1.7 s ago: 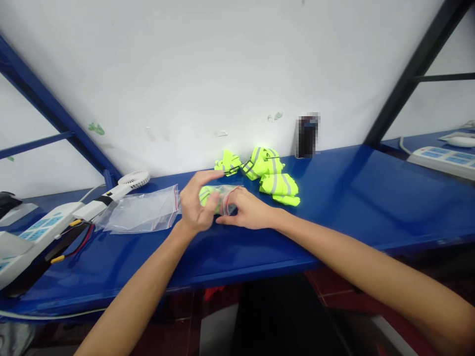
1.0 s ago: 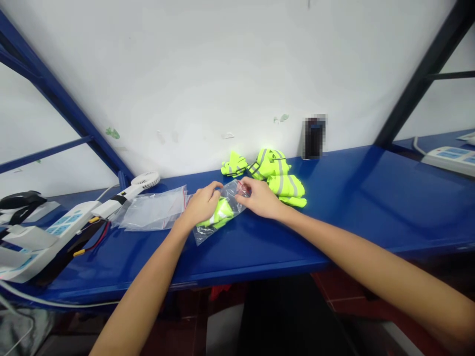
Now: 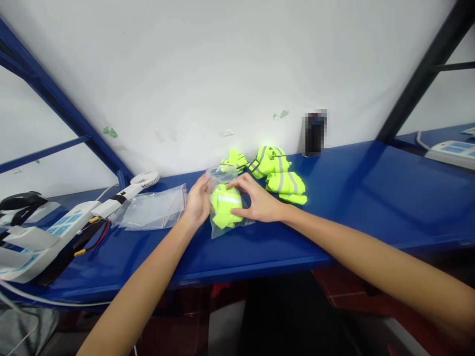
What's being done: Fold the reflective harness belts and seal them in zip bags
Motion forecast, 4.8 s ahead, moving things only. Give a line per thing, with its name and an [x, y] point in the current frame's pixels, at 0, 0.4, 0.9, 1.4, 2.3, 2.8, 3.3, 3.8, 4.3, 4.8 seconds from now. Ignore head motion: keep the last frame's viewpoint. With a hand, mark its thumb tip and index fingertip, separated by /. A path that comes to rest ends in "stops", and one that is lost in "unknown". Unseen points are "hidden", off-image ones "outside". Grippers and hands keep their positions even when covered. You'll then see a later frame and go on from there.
clear zip bag with folded reflective belt: [226, 205] [232, 216] [232, 220] [228, 223] [227, 228] [228, 228] [228, 229] [228, 227] [227, 226] [227, 230]
left hand: [211, 177]/[214, 172] [231, 195]/[229, 182] [226, 183]/[227, 187] [231, 187]/[230, 189] [234, 191]/[232, 195] stops
right hand: [232, 213]/[228, 191] [236, 192]/[240, 196] [239, 179]/[239, 186] [236, 199]/[236, 198] [235, 195]/[235, 197] [235, 195]/[235, 197] [236, 195]/[235, 196] [237, 192]/[237, 197] [237, 195]/[237, 199] [237, 195]/[244, 201]

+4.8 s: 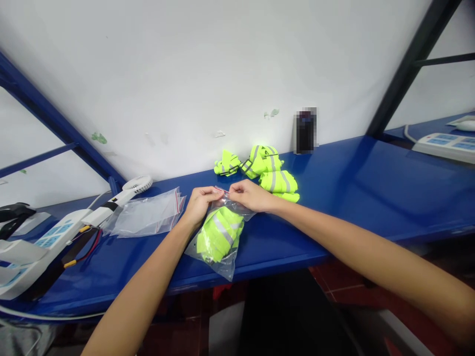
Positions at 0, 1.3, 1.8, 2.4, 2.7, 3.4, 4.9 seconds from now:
clear zip bag with folded reflective belt: [220, 233] [236, 230] [195, 175] [176, 174] [169, 177] stops
neon yellow reflective harness belt: [226, 163] [226, 163] [226, 163] [221, 168] [212, 193] [218, 205] [230, 211]
left hand: [227, 193]/[225, 195] [244, 243]/[233, 196] [189, 186]/[194, 157] [179, 178]/[175, 165] [206, 172]/[212, 169] [208, 174]/[219, 182] [208, 185]/[211, 172]
right hand: [229, 197]/[237, 203] [266, 213]/[284, 226] [251, 188]/[251, 197] [229, 176]/[218, 162] [219, 204]/[207, 189] [231, 187]/[226, 181] [238, 183]/[235, 178]

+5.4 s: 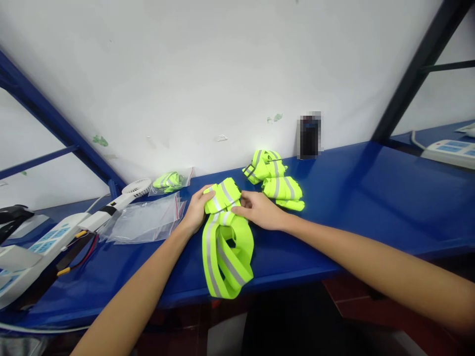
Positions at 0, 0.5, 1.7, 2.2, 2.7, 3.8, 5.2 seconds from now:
neon yellow reflective harness belt: [226, 232] [224, 251] [241, 255] stops
left hand: [215, 191]/[219, 187] [208, 186]/[211, 177] [225, 194]/[228, 182] [226, 199]/[225, 188] [226, 201]/[226, 185] [235, 202]/[230, 190] [228, 203]/[228, 190]
right hand: [231, 211]/[233, 205] [233, 197]/[233, 196] [239, 186]/[240, 183] [234, 195]/[236, 174] [233, 200]/[231, 191] [244, 197]/[241, 184] [236, 193]/[234, 171]

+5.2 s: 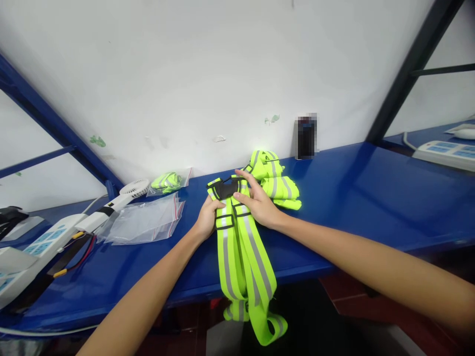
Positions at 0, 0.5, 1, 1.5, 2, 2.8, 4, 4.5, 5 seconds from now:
left hand: [226, 202]/[226, 190] [231, 197]/[227, 187] [229, 194]/[224, 185] [233, 201]/[227, 184] [235, 200]/[224, 181] [211, 185]/[223, 179] [231, 196]/[223, 186] [234, 199]/[226, 186] [231, 201]/[228, 189]
right hand: [234, 193]/[233, 171] [235, 190]/[238, 169] [235, 195]/[238, 174] [238, 194]/[240, 174] [238, 196]/[242, 180] [234, 192]/[236, 173] [231, 203]/[232, 185] [234, 202]/[234, 185] [233, 206]/[233, 181]

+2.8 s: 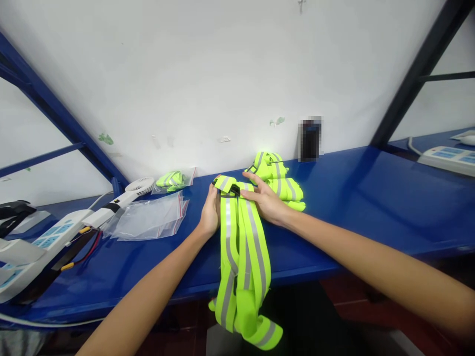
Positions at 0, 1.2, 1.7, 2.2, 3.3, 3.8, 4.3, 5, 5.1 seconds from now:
neon yellow reflective harness belt: [243, 254] [243, 253] [242, 251] [240, 250] [242, 259] [246, 243] [253, 244] [237, 241] [237, 241]
left hand: [218, 184]/[228, 179] [236, 195]/[229, 185] [240, 199]/[231, 185] [237, 200]/[233, 189] [235, 209]/[233, 183] [238, 201]/[220, 172] [234, 194]/[223, 177] [233, 196]/[224, 184] [233, 195]/[224, 184]
right hand: [240, 191]/[241, 173] [237, 202]/[237, 185] [239, 202]/[239, 185] [238, 206]/[238, 181] [246, 199]/[237, 189] [249, 201]/[244, 173] [243, 199]/[240, 174] [243, 194]/[240, 178] [242, 194]/[240, 178]

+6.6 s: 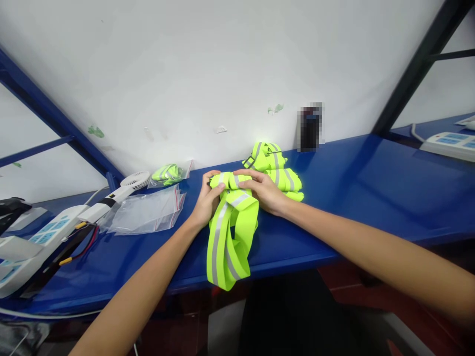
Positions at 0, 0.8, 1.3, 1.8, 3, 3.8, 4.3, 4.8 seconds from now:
neon yellow reflective harness belt: [231, 222] [224, 206] [226, 207] [232, 206] [228, 207] [234, 200] stops
left hand: [222, 184]/[219, 174] [215, 176]/[205, 170] [220, 181]/[207, 169] [223, 183]/[208, 169] [228, 193]/[219, 178] [234, 194]/[235, 183] [242, 199]/[242, 185] [243, 203]/[239, 190]
right hand: [237, 184]/[232, 175] [234, 185]/[238, 189] [232, 190]/[229, 190] [235, 187]/[235, 186] [239, 175]/[227, 177] [239, 188]/[235, 178] [240, 193]/[237, 181] [241, 198]/[230, 172]

